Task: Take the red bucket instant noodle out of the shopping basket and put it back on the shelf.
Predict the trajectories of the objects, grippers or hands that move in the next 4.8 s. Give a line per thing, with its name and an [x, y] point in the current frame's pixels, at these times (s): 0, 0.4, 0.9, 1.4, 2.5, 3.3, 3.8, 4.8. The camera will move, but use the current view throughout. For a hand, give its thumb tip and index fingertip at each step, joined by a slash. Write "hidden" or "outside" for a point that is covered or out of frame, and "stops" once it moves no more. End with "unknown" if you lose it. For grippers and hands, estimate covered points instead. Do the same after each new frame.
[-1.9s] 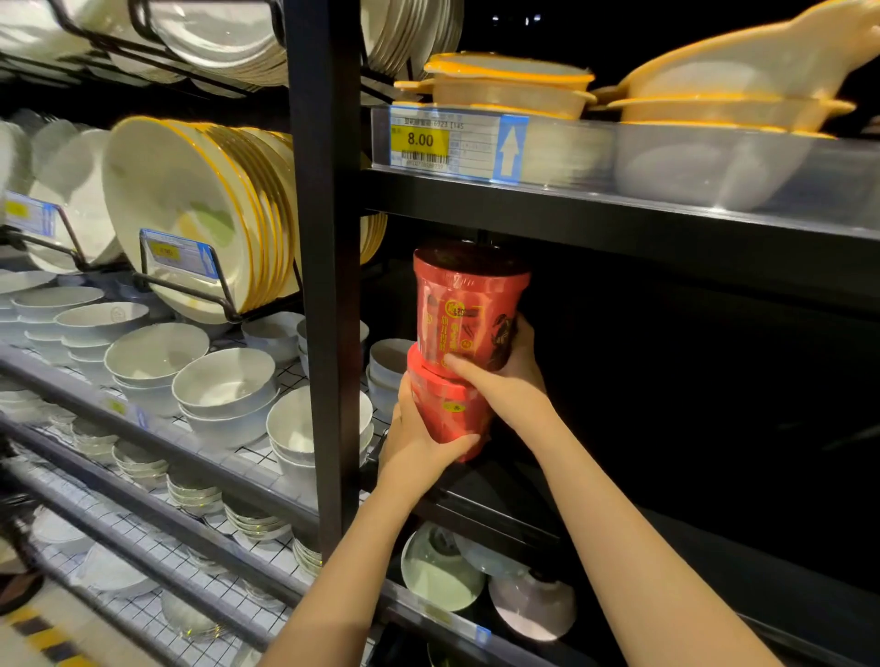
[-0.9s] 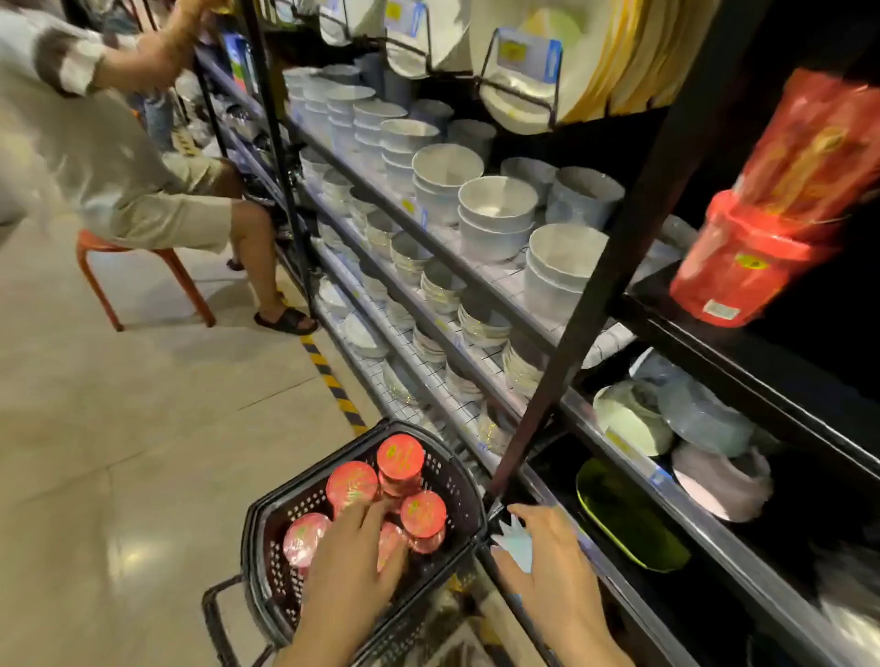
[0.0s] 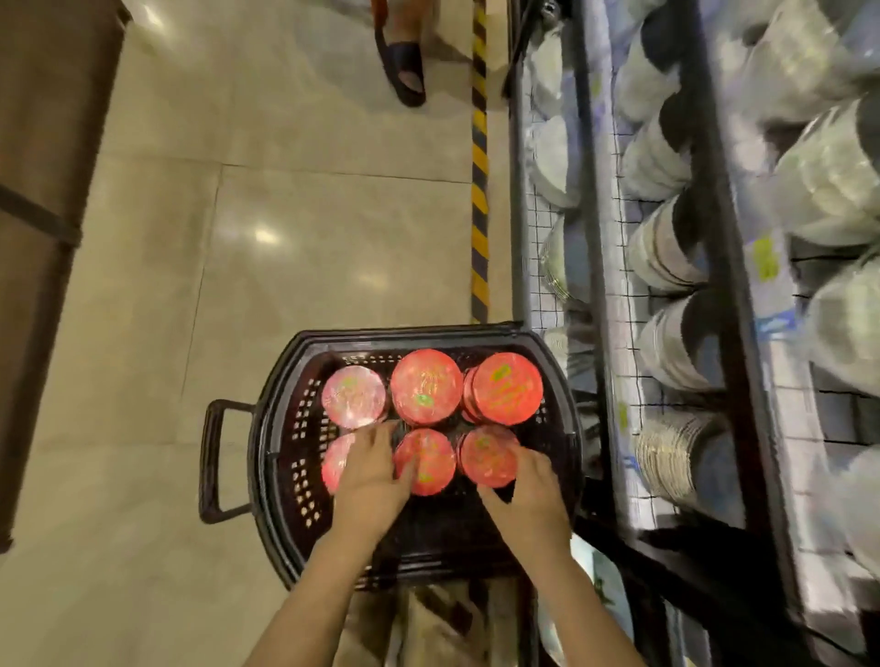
red instant noodle bucket: [426, 386] [429, 385] [422, 385] [414, 435] [410, 455] hidden hidden hidden
red instant noodle bucket: [506, 388] [508, 382] [509, 390] [477, 432] [575, 464] hidden hidden hidden
left hand: [421, 454]/[397, 425] [437, 423]/[411, 362] [440, 422]/[407, 366] [427, 439]/[379, 396] [435, 464]/[389, 435] unknown
right hand: [478, 483]/[507, 444] [468, 405]/[525, 367] [475, 408]/[519, 372] [462, 437]/[519, 407] [557, 492]/[573, 446] unknown

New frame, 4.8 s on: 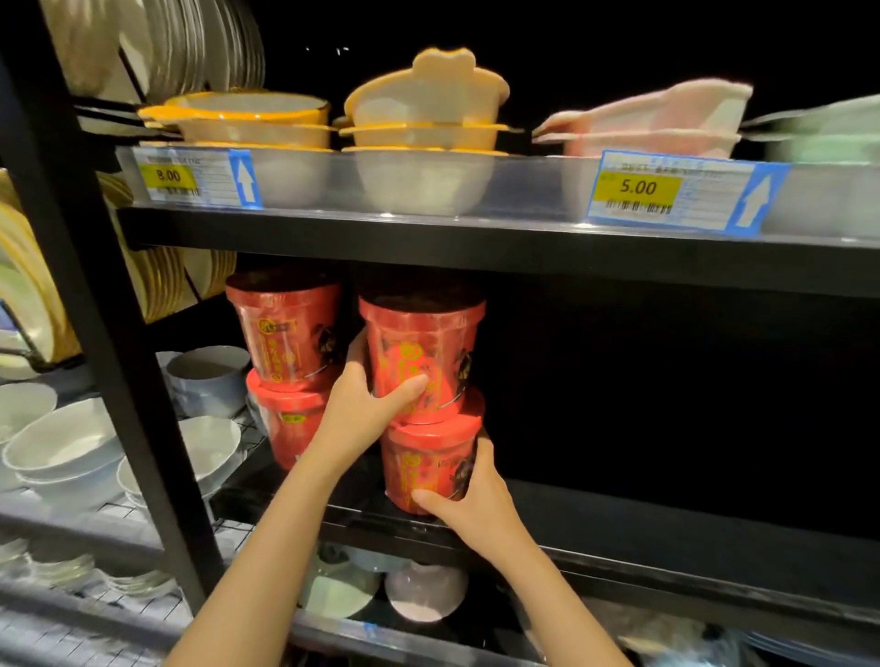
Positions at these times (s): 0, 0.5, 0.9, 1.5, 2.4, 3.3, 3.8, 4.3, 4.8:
red instant noodle bucket: [421, 353] [402, 339] [399, 342] [415, 342] [423, 339] stops
red instant noodle bucket: [430, 461] [415, 446] [412, 444] [422, 442] [417, 449] stops
left hand: [439, 379]/[375, 322] [429, 384]/[352, 320] [428, 386]/[355, 318] [437, 385]/[366, 324] [284, 627]/[265, 570] outside outside outside outside
right hand: [412, 490]/[455, 439] [388, 474]/[450, 421] [383, 468]/[451, 413] [396, 471]/[454, 425] [385, 636]/[398, 574] outside outside outside outside

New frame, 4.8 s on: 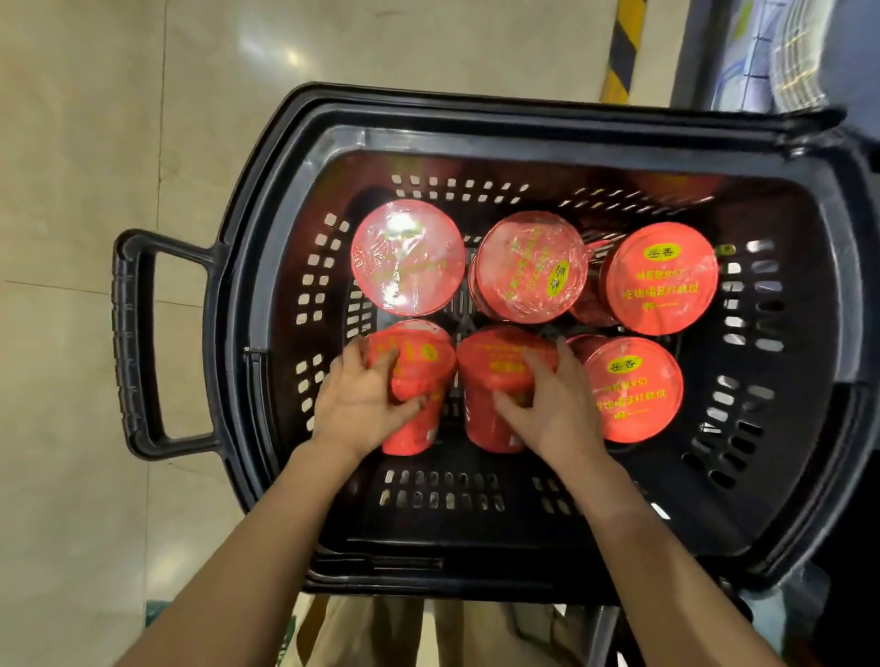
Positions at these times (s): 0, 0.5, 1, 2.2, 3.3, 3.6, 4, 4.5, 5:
left hand: [428, 397]/[393, 333] [432, 400]/[350, 353] [436, 404]/[358, 363] unknown
right hand: [490, 389]/[525, 334] [462, 409]/[551, 376] [482, 414]/[543, 400] unknown

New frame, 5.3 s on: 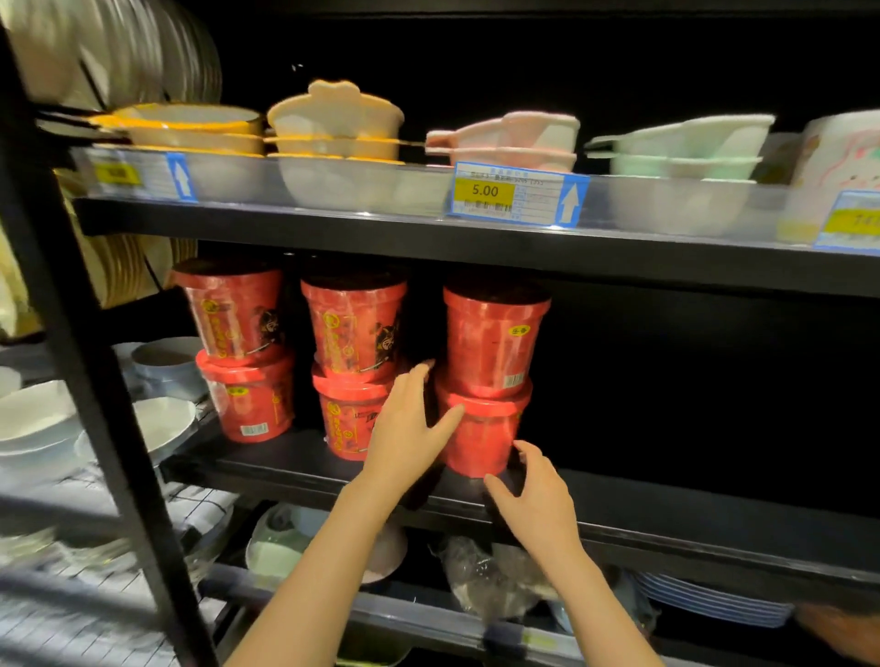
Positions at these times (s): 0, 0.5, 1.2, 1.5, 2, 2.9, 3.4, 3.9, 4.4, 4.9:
left hand: [463, 404]/[432, 359] outside outside outside outside outside outside outside outside outside
right hand: [485, 473]/[515, 436] outside outside outside outside outside outside outside outside outside

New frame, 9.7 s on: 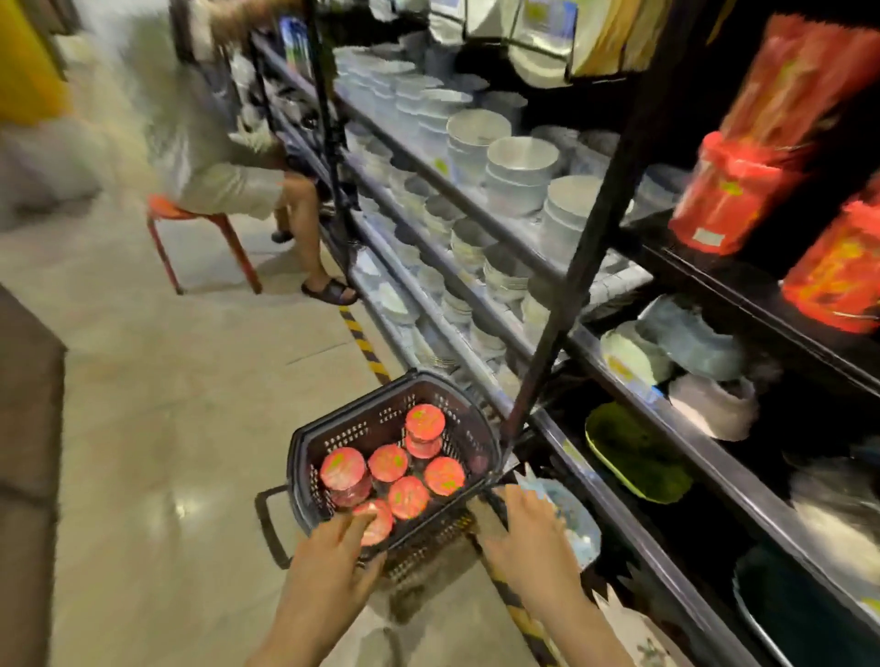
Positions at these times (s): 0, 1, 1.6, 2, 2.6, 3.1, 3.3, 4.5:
red instant noodle bucket: [344, 472] [344, 472] [344, 469] [346, 467] [371, 477] [376, 475] [375, 476] [359, 371]
red instant noodle bucket: [425, 425] [425, 425] [426, 420] [428, 421] [413, 450] [422, 456] [432, 453] [430, 368]
left hand: [383, 562]/[373, 540] [361, 473]/[344, 469] [368, 469]/[327, 461] [368, 467]/[333, 459] [378, 472]/[342, 482] [386, 466]/[356, 481] [383, 472]/[353, 478] [373, 359]/[353, 376]
right hand: [475, 517]/[489, 478] [417, 425]/[425, 412] [409, 433]/[426, 403] [414, 436]/[423, 409] [403, 446]/[424, 423] [401, 457]/[434, 446] [420, 455]/[447, 441] [411, 362]/[434, 359]

